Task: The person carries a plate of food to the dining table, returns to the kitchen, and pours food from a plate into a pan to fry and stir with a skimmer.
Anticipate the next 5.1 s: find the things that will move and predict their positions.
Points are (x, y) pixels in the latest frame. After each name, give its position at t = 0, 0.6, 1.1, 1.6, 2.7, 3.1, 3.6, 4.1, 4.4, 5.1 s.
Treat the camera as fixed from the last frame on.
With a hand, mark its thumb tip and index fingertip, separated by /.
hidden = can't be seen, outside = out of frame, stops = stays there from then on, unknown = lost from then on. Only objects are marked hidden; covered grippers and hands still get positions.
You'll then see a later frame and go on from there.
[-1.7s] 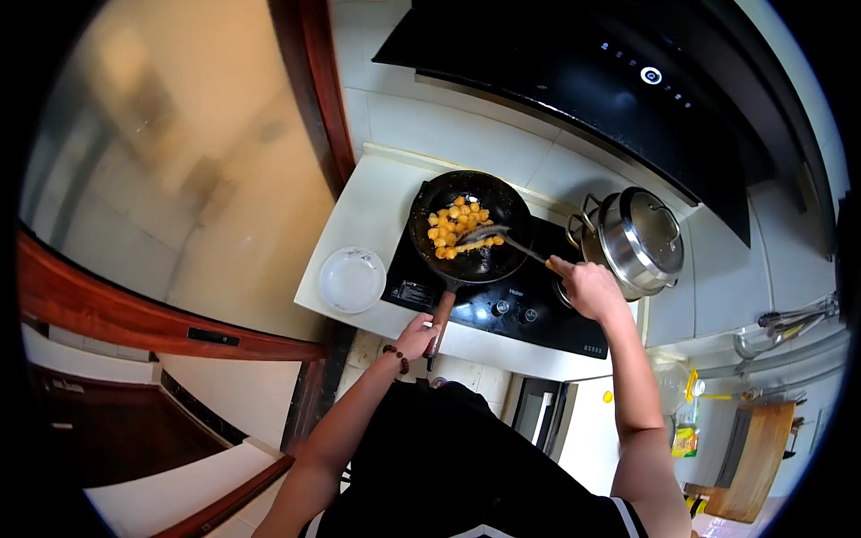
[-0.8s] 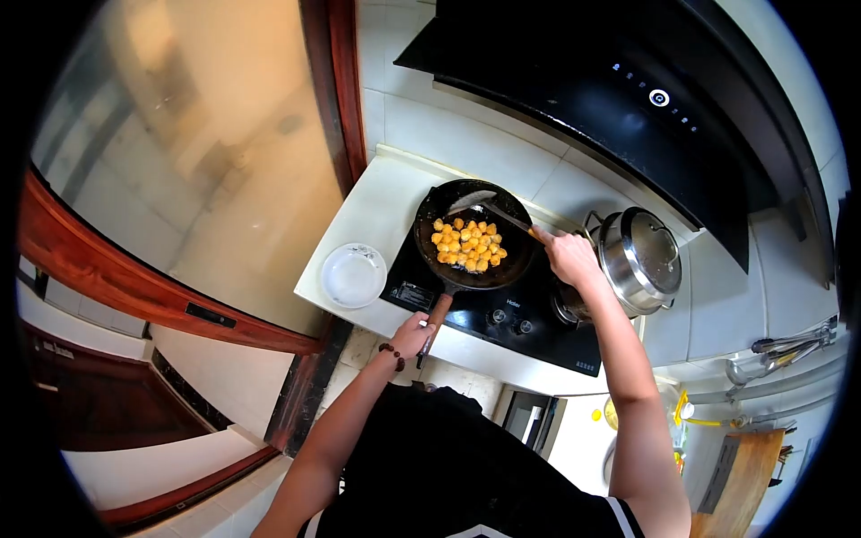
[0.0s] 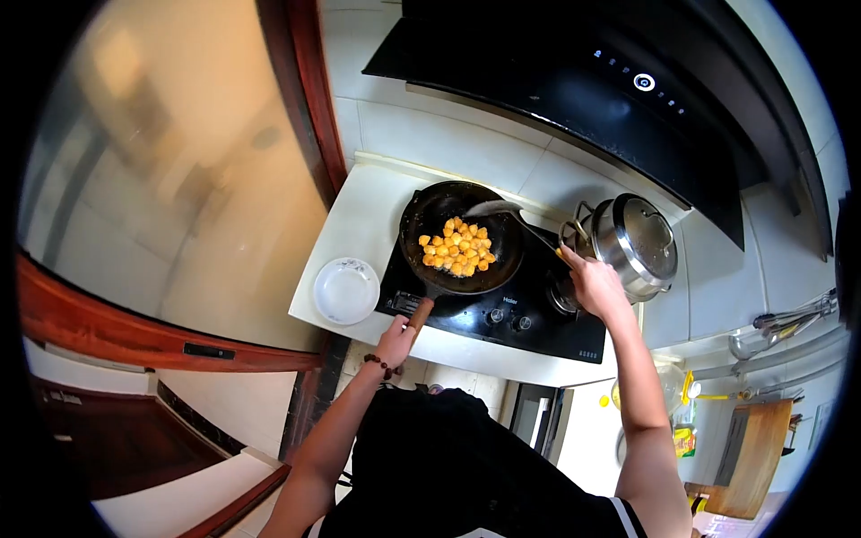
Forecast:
metal skimmer with yellow handle: (531, 229) (508, 263) (499, 226) (495, 254) (480, 214) (491, 244) (527, 276) (508, 257) (516, 239) (477, 219)
golden fried food pieces: (457, 249) (445, 231) (441, 229) (435, 239) (445, 237) (455, 250) (455, 249) (444, 226) (445, 227) (434, 232)
left hand: (410, 326)/(408, 324) (425, 335)/(421, 332) stops
right hand: (578, 274)/(565, 246) (560, 306)/(541, 277) (517, 274)/(520, 249) (512, 308)/(522, 285) (519, 256)/(510, 228) (528, 279)/(518, 256) (583, 309)/(570, 288) (547, 299)/(541, 274) (529, 284)/(535, 265) (505, 262)/(501, 236)

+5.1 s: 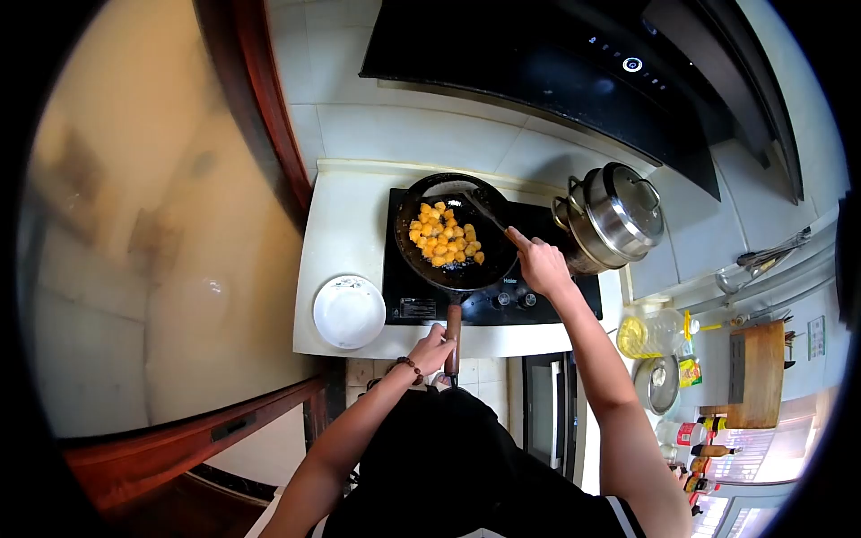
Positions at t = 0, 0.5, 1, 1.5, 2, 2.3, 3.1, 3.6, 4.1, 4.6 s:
metal skimmer with yellow handle: (487, 214) (532, 241) (535, 282) (521, 216) (528, 248) (529, 235) (505, 262) (538, 264) (533, 249) (511, 208)
golden fried food pieces: (444, 235) (460, 247) (481, 247) (477, 239) (486, 254) (476, 249) (448, 233) (472, 234) (478, 224) (480, 232)
right hand: (524, 253)/(514, 227) (573, 289)/(565, 263) (582, 314)/(566, 292) (555, 247)/(543, 227) (562, 285)/(553, 262) (545, 280)/(546, 257) (558, 308)/(549, 282) (597, 298)/(580, 277) (578, 283)/(564, 263) (553, 240)/(540, 221)

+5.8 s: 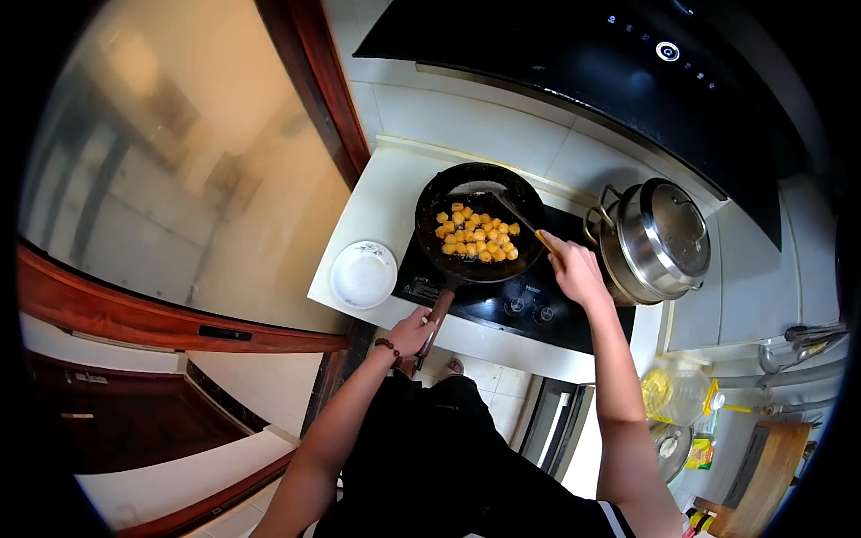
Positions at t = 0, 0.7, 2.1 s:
metal skimmer with yellow handle: (514, 211) (518, 218) (413, 241)
left hand: (434, 325)/(430, 321) (435, 326)/(431, 323) (379, 286)/(382, 283)
right hand: (555, 257)/(546, 232) (563, 267)/(551, 240) (431, 307)/(431, 318)

